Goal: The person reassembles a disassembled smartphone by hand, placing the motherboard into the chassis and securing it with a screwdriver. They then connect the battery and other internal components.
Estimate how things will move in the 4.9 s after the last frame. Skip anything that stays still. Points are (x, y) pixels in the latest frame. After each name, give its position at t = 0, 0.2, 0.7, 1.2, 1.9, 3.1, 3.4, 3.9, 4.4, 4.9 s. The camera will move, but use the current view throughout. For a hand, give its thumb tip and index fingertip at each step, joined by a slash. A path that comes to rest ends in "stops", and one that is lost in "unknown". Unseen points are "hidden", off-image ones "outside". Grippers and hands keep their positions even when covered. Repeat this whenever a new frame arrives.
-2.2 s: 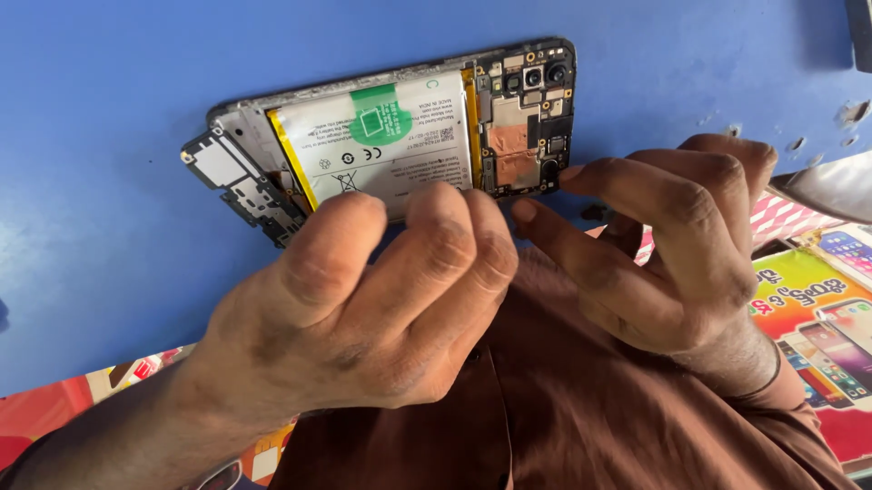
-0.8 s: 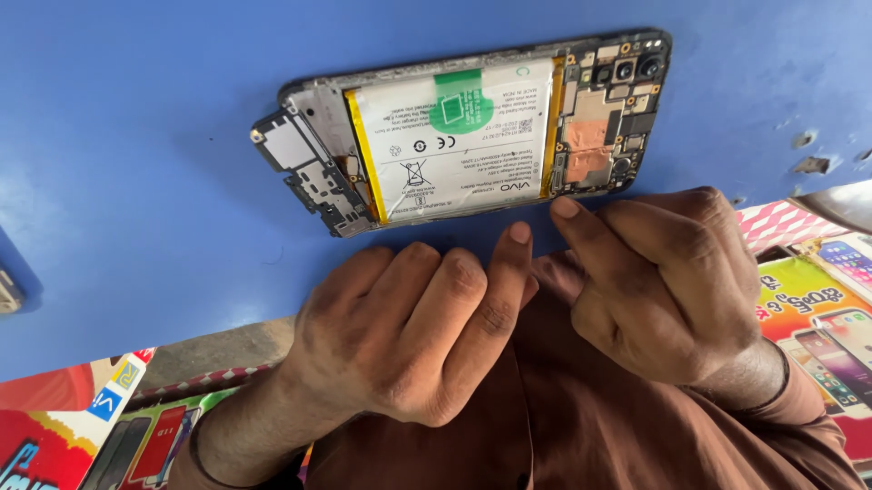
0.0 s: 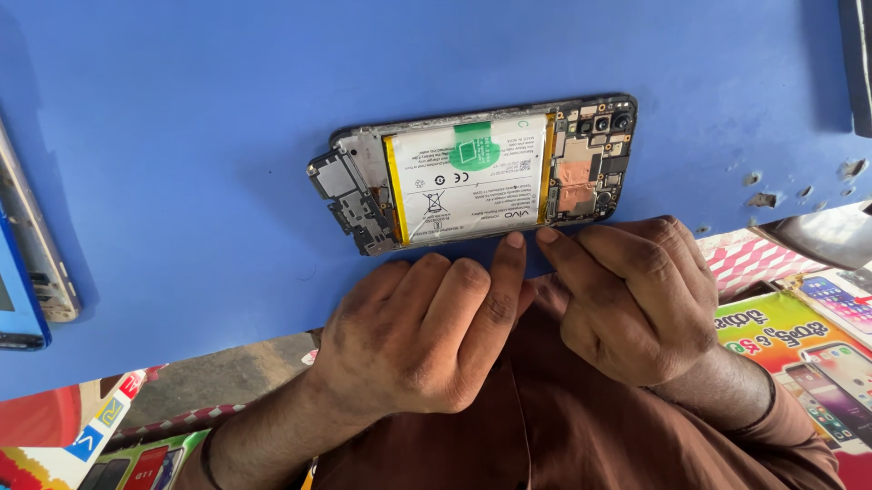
left hand: (519, 273)/(502, 238) (525, 279)/(503, 239) (524, 283)/(501, 242) (490, 308)/(458, 278) (484, 304)/(452, 283) (486, 292)/(459, 247) (488, 291)/(457, 246) (494, 278)/(457, 242) (495, 284)/(465, 241) (489, 277)/(467, 235)
right hand: (525, 266)/(550, 231) (527, 267)/(548, 225) (530, 266)/(550, 228) (541, 261)/(521, 245) (552, 271)/(515, 238) (516, 283)/(528, 274) (508, 273)/(583, 160) (510, 243)/(570, 140) (516, 247)/(569, 142) (519, 250)/(572, 142)

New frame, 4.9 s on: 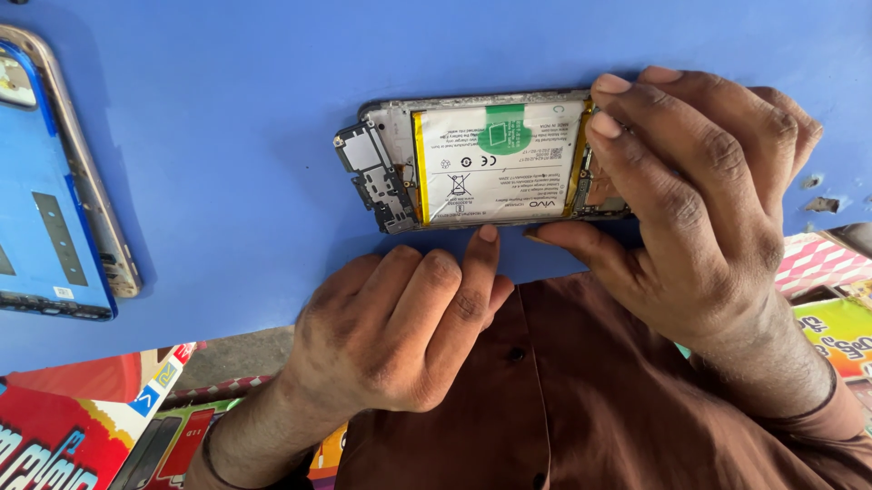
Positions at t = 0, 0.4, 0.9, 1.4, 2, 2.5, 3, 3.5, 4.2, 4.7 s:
left hand: (502, 272)/(481, 228) (501, 270)/(476, 227) (510, 269)/(474, 235) (507, 261)/(476, 236) (510, 273)/(477, 241) (511, 268)/(479, 238) (510, 271)/(474, 241) (505, 266)/(474, 237) (508, 270)/(472, 240) (493, 262)/(460, 247)

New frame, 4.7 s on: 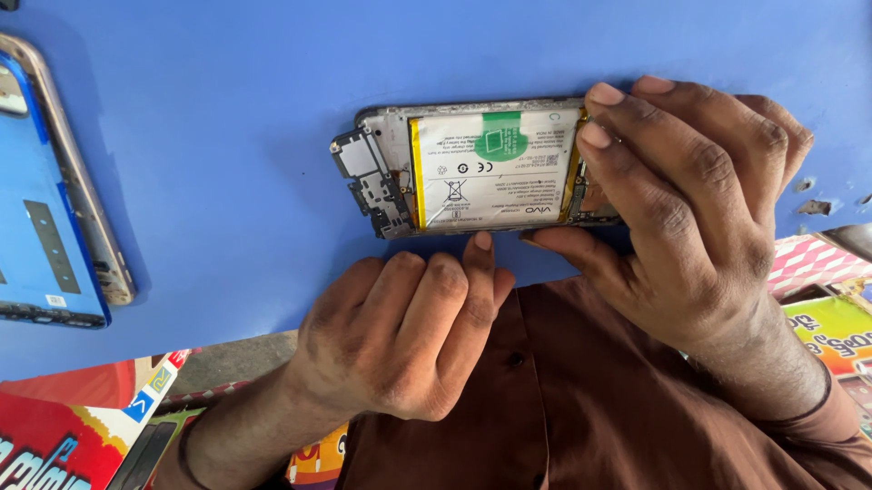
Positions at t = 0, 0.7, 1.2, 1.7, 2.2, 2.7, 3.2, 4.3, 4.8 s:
opened smartphone chassis with battery: (505, 169) (503, 170) (511, 165) (515, 163) (523, 163) (513, 180) (525, 183) (569, 163) (577, 167)
black and silver loudspeaker module: (371, 181) (371, 181) (371, 181) (371, 181) (371, 181) (398, 211) (412, 211) (440, 215) (450, 218)
left hand: (491, 264)/(458, 249) (497, 257)/(471, 246) (487, 263)/(464, 244) (474, 261)/(455, 240) (419, 264)/(317, 205) (428, 261)/(364, 186) (430, 270)/(396, 201) (427, 263)/(425, 238) (436, 269)/(435, 242)
right hand: (529, 245)/(591, 142) (530, 243)/(583, 148) (537, 241)/(592, 141) (539, 236)/(594, 140) (534, 242)/(605, 145) (534, 259)/(593, 155) (540, 260)/(600, 160) (604, 216)/(648, 128) (619, 248)/(673, 140)

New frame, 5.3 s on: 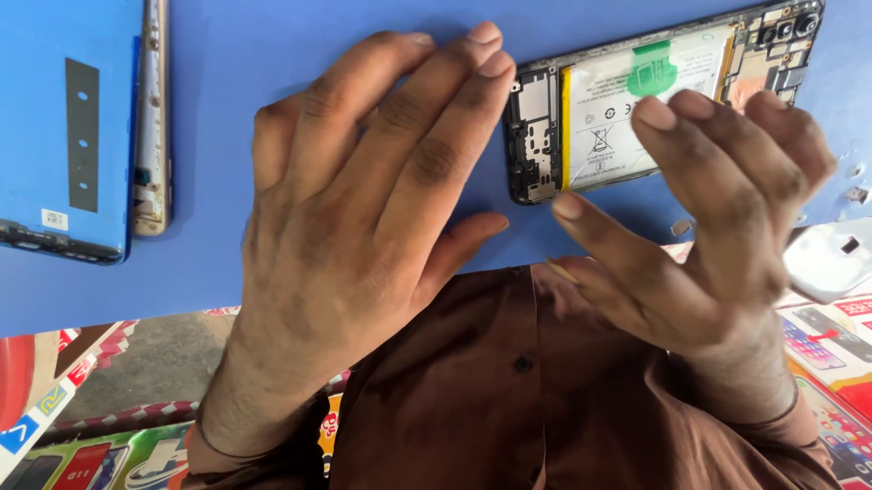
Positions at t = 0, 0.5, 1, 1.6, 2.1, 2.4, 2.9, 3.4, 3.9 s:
opened smartphone chassis with battery: (654, 106) (653, 115) (660, 105) (647, 105) (631, 112) (636, 119) (643, 143) (657, 131) (657, 131)
black and silver loudspeaker module: (534, 136) (537, 148) (548, 142) (531, 142) (509, 154) (507, 161) (511, 171) (520, 159) (520, 159)
left hand: (503, 222)/(490, 75) (505, 200)/(521, 77) (546, 201)/(530, 106) (548, 208)/(512, 117) (535, 212)/(478, 128) (535, 214)/(478, 125) (515, 244)/(492, 135) (511, 236)/(455, 102) (473, 205)/(413, 119)
right hand: (542, 277)/(564, 205) (523, 241)/(538, 200) (511, 249)/(540, 190) (627, 280)/(674, 203) outside outside unknown

